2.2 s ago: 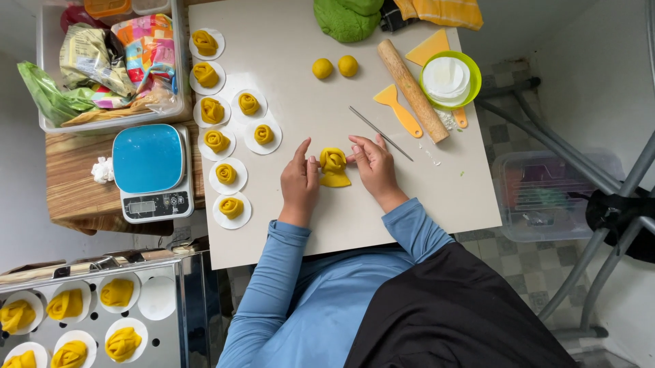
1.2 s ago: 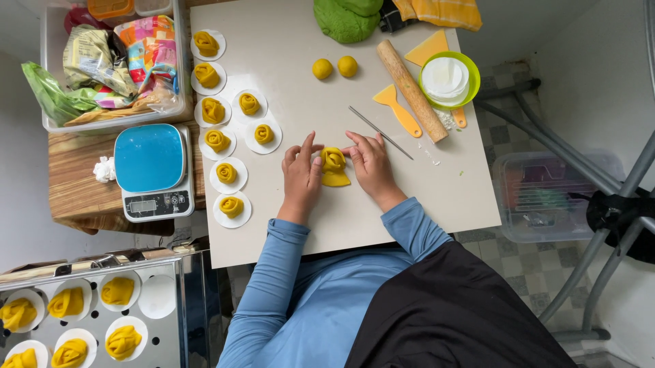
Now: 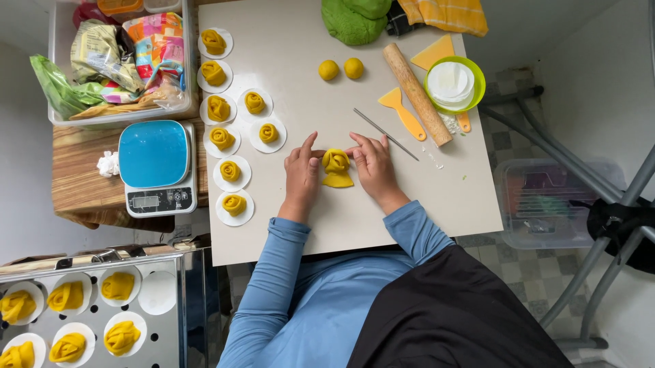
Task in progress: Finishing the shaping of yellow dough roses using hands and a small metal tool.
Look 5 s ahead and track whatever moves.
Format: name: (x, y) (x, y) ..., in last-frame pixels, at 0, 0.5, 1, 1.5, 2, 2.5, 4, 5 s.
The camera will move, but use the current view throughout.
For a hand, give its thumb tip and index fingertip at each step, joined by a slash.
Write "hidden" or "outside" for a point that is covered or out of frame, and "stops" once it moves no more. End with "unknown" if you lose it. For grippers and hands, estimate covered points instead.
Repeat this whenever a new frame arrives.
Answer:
thin metal stick: (386, 134) (386, 134) (386, 134) (386, 134) (387, 133) (381, 147) (366, 157) (365, 154)
right hand: (356, 150)/(350, 134) (356, 150)/(350, 134) (350, 156)/(348, 137) (350, 154)/(347, 139) (380, 139)/(383, 127) (380, 143)/(385, 143) (351, 160)/(361, 163) (348, 155)/(357, 157)

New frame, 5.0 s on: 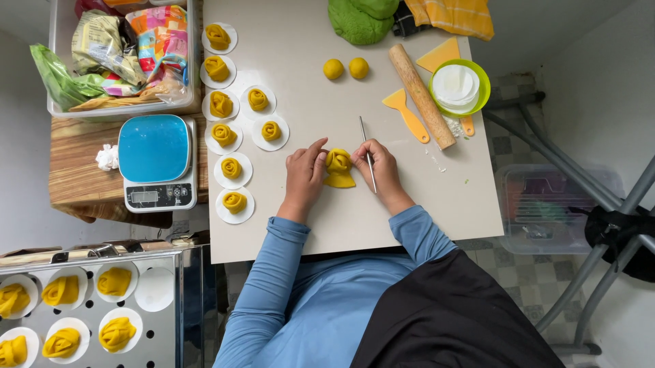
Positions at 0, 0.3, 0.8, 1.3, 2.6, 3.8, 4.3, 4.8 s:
thin metal stick: (368, 155) (366, 156) (368, 158) (369, 158) (395, 149) stops
right hand: (351, 155)/(360, 157) (351, 154)/(360, 157) (351, 159)/(360, 161) (351, 157)/(360, 159) (393, 141)/(377, 152) stops

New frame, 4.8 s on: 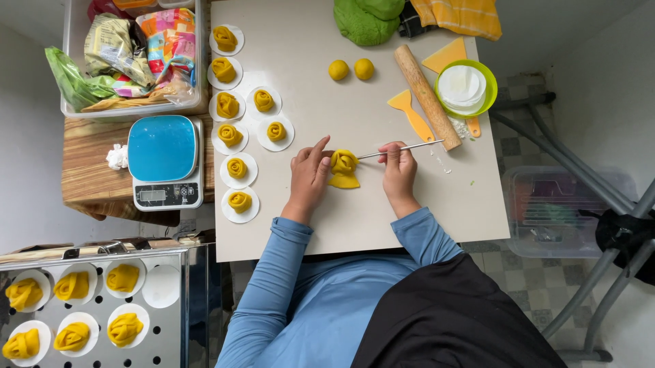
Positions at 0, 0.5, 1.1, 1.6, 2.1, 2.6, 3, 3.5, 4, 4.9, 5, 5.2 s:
thin metal stick: (399, 149) (399, 149) (400, 149) (401, 149) (402, 149) (402, 148) (400, 148) (398, 148) (399, 149) (362, 192) (358, 190) (354, 189)
left hand: (326, 158)/(329, 136) (328, 160)/(331, 136) (319, 157)/(325, 136) (315, 156)/(325, 137) (316, 156)/(325, 138) (318, 156)/(326, 137) (325, 156)/(330, 135) (324, 158)/(330, 136) (314, 156)/(321, 139) stops
right hand: (394, 142)/(381, 151) (394, 141)/(381, 151) (394, 141)/(381, 152) (396, 141)/(382, 153) (399, 141)/(384, 152) (397, 141)/(383, 151) (395, 141)/(382, 151) (391, 142)/(379, 150) (394, 142)/(381, 154) (347, 190)/(344, 186) stops

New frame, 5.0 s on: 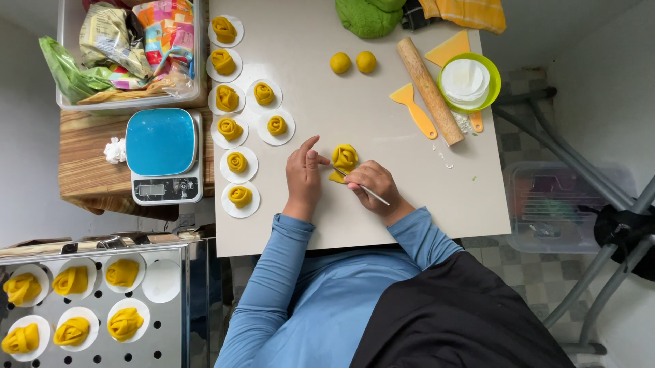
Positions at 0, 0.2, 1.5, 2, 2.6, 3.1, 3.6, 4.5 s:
thin metal stick: (360, 185) (356, 184) (358, 188) (379, 182) (392, 163) (397, 156) (395, 154) (399, 149)
right hand: (347, 186)/(343, 181) (344, 186)/(343, 180) (344, 189)/(343, 182) (367, 184)/(360, 180) (384, 162)/(375, 168) (389, 152)/(378, 162) (388, 150)/(376, 162) (397, 141)/(387, 155)

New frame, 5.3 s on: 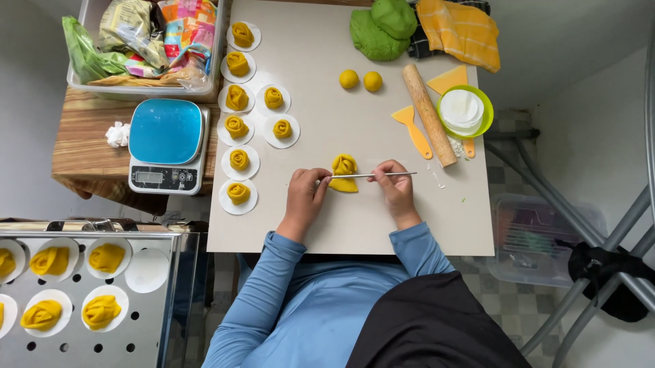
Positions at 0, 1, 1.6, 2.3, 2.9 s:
thin metal stick: (372, 175) (364, 191) (362, 195) (363, 199) (360, 205)
left hand: (330, 179)/(330, 175) (375, 220)/(353, 181) (370, 226)/(347, 187) (371, 223)/(346, 183) (363, 227)/(340, 190)
right hand: (376, 171)/(377, 171) (385, 200)/(383, 197) (390, 207)/(377, 203) (390, 211)/(373, 203) (384, 219)/(366, 210)

